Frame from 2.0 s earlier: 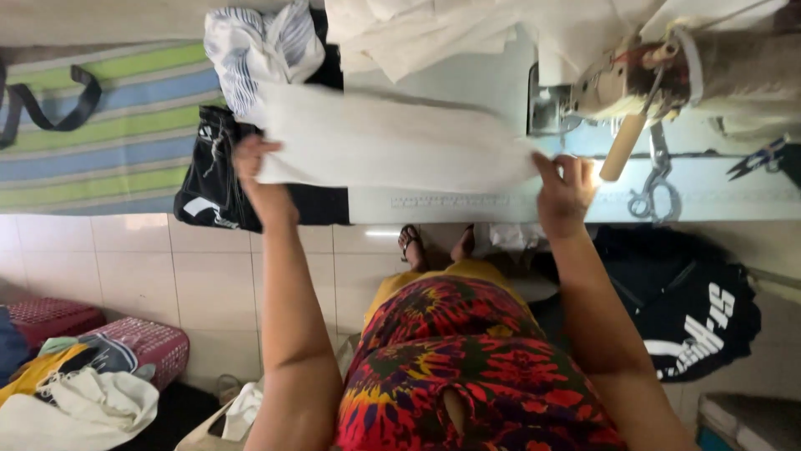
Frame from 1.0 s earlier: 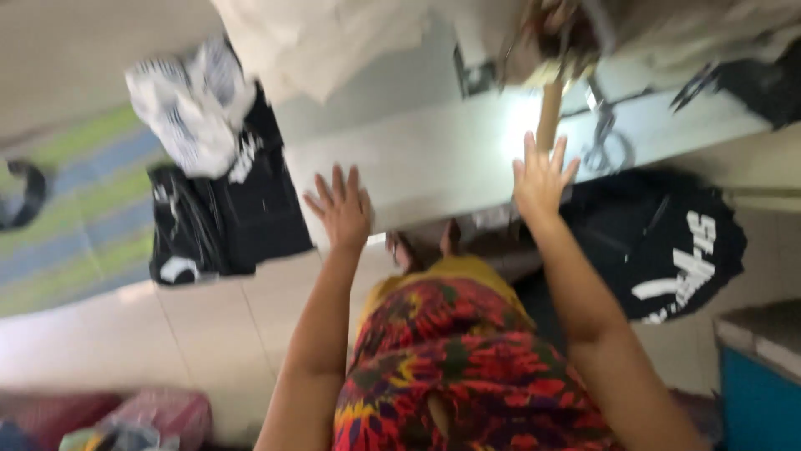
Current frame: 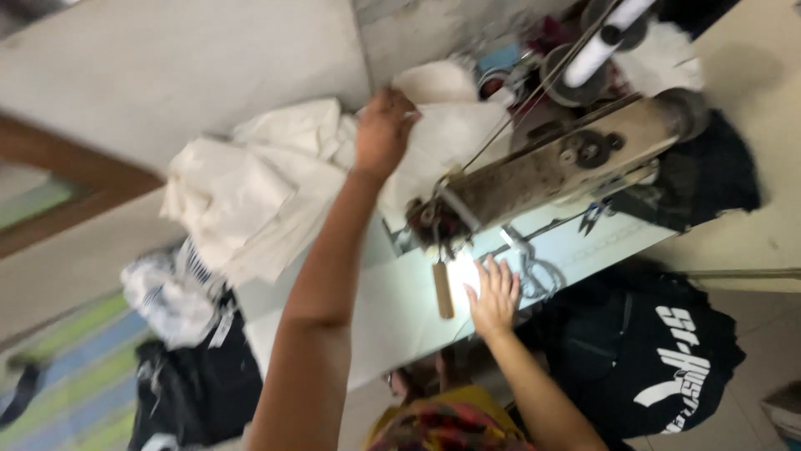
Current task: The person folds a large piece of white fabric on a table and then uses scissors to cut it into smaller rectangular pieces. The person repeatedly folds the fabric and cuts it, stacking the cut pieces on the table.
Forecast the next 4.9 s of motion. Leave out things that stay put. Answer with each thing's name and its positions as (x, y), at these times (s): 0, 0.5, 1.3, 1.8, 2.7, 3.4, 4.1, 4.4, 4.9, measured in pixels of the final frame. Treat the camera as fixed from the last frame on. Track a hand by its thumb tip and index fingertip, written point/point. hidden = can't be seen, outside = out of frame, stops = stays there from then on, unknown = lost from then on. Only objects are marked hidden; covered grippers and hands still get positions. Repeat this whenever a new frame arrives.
white fabric piece: (444, 144) (341, 330) (276, 337) (359, 314) (373, 313) (375, 315) (368, 317) stops
left hand: (417, 114)/(412, 111) (356, 415)/(351, 408) (140, 440)/(141, 424) (251, 383)/(250, 378) (266, 389)/(264, 372) (338, 348)/(328, 321) (388, 329)/(387, 300) (389, 328)/(387, 300) (379, 334)/(386, 302)
right hand: (464, 285)/(477, 262) (366, 392)/(361, 374) (415, 318)/(400, 303) (442, 301)/(437, 285) (438, 330)/(452, 300) (459, 306)/(445, 294) (451, 314)/(454, 267) (449, 316)/(451, 277) (375, 333)/(365, 326)

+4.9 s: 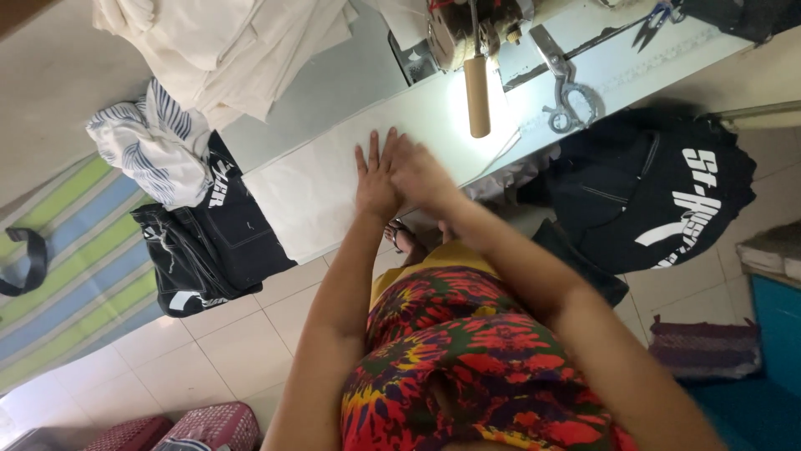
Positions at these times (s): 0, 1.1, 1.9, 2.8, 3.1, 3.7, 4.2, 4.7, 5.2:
white fabric piece: hidden outside (324, 201) (287, 225) (270, 235) (366, 182) (368, 181) (373, 171) (380, 168)
left hand: (398, 175)/(405, 139) outside (327, 171)/(321, 160) (268, 216)/(261, 209) (208, 253)/(198, 256) (240, 215)/(242, 213) (279, 248)/(266, 228) (292, 241)/(271, 215) (298, 249)/(277, 223)
right hand: (395, 172)/(383, 166) (490, 100)/(508, 71) (357, 142)/(361, 140) (320, 161)/(321, 161) (320, 183)/(313, 171) (472, 130)/(483, 107) (485, 161)/(466, 157) (492, 158)/(485, 126) (483, 166)/(497, 130)

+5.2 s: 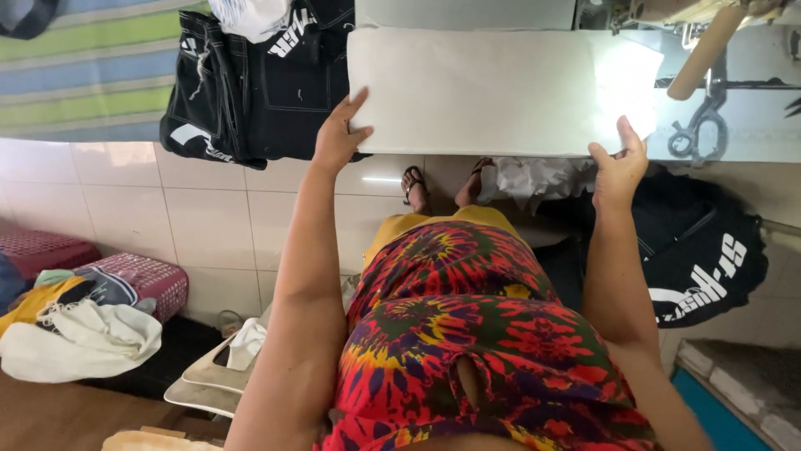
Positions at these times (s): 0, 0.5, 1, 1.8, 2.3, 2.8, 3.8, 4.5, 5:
white fabric piece: (501, 91) (498, 92) (480, 113) stops
white fabric piece: hidden hidden hidden hidden hidden hidden hidden (529, 8) outside
left hand: (369, 132)/(364, 93) (410, 97)/(409, 65) (461, 88)/(463, 55) (513, 113)/(527, 80) (506, 115)/(522, 82) (564, 129)/(569, 109) (592, 2)/outside outside outside
right hand: (589, 146)/(626, 117) (588, 145)/(623, 115) (458, 121)/(458, 116) (624, 73)/(634, 65) (617, 91)/(612, 93) (630, 73)/(640, 66) (629, 107)/(644, 79) (522, 71)/(560, 26) outside

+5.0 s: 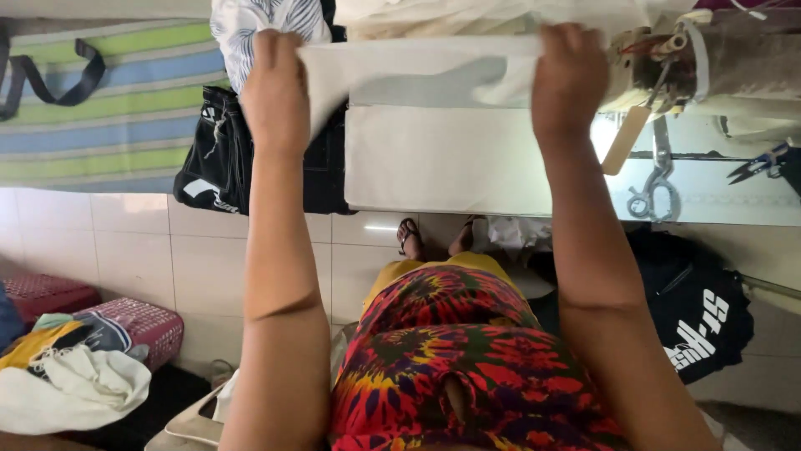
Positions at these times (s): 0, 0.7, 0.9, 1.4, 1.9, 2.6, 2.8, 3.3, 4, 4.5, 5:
white fabric piece: (419, 65) (459, 140) (469, 134) (474, 156) (473, 160) (457, 167) stops
large metal scissors: (658, 173) (658, 173) (658, 173) (658, 173) (658, 173) (658, 173) (658, 173) (658, 173) (658, 173) (657, 175) (608, 256)
left hand: (290, 69)/(297, 43) (313, 154)/(329, 154) (320, 133)/(314, 134) (348, 195)/(347, 182) (384, 172)/(390, 148) (516, 165)/(526, 135) (509, 170)/(520, 142) (500, 171)/(522, 150) (546, 200)/(555, 181) (546, 209)/(557, 185) (546, 213)/(563, 191)
right hand: (565, 51)/(545, 25) (558, 166)/(564, 153) (589, 170)/(626, 145) (562, 196)/(592, 176) (557, 198)/(584, 177) (581, 171)/(582, 149) (584, 158)/(588, 149) (609, 186)/(612, 179) (574, 211)/(586, 229) (637, 207)/(661, 191) (585, 289)/(588, 287)

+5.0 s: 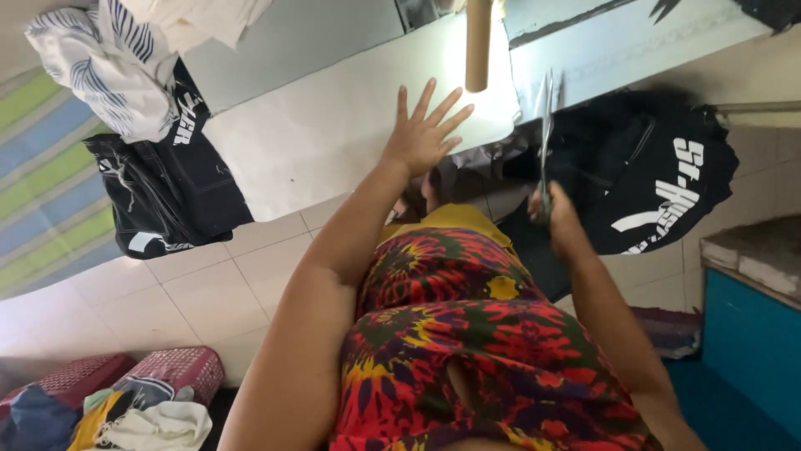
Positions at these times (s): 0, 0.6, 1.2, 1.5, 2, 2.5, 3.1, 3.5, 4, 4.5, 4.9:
large metal scissors: (547, 157) (488, 206) (512, 202) (498, 215) (488, 206) (511, 206) (491, 202) (480, 184) (482, 187) (478, 178) (474, 169)
left hand: (462, 139)/(472, 106) (455, 173)/(456, 135) (447, 149)/(455, 139) (449, 142)/(444, 141) (443, 135)/(445, 132) (437, 132)/(451, 119) (447, 144)/(445, 102) (446, 149)/(436, 99) (453, 143)/(437, 89) (450, 148)/(440, 97) (447, 146)/(435, 96)
right hand: (535, 199)/(537, 197) (483, 243)/(485, 242) (507, 254)/(504, 247) (505, 272)/(501, 260) (496, 258)/(486, 248) (511, 260)/(504, 252) (495, 249)/(497, 247) (480, 229)/(493, 231) (479, 236)/(485, 234) (468, 226)/(480, 231) (464, 211)/(474, 218)

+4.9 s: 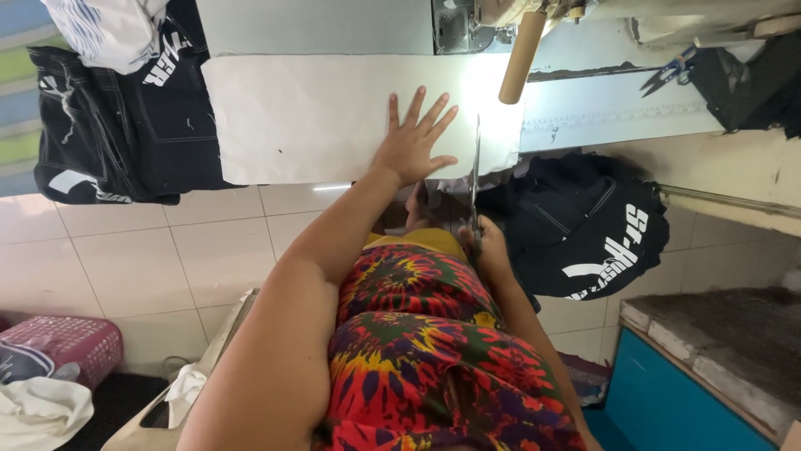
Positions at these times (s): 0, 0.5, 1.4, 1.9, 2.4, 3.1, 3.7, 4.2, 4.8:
white fabric piece: (360, 119) (360, 119) (346, 125) (332, 108) (299, 84) (344, 87) (340, 72) stops
large metal scissors: (476, 188) (475, 183) (475, 168) (521, 176) (446, 212) (498, 190) (429, 142) (447, 161) (460, 190)
small white fabric offcut: hidden hidden (502, 132) (550, 148) hidden hidden hidden hidden hidden
left hand: (459, 159)/(457, 110) (449, 124)/(451, 104) (455, 142)/(463, 108) (449, 130)/(449, 91) (359, 12)/(386, 18) (263, 146)/(223, 124) (328, 100)/(319, 64) (329, 96)/(338, 60) (410, 119)/(419, 85)
right hand: (457, 226)/(464, 235) (456, 220)/(467, 231) (453, 205)/(467, 218) (495, 202)/(498, 212) (458, 244)/(461, 235) (482, 240)/(499, 245) (421, 187)/(444, 193) (435, 202)/(453, 214) (452, 236)/(465, 243)

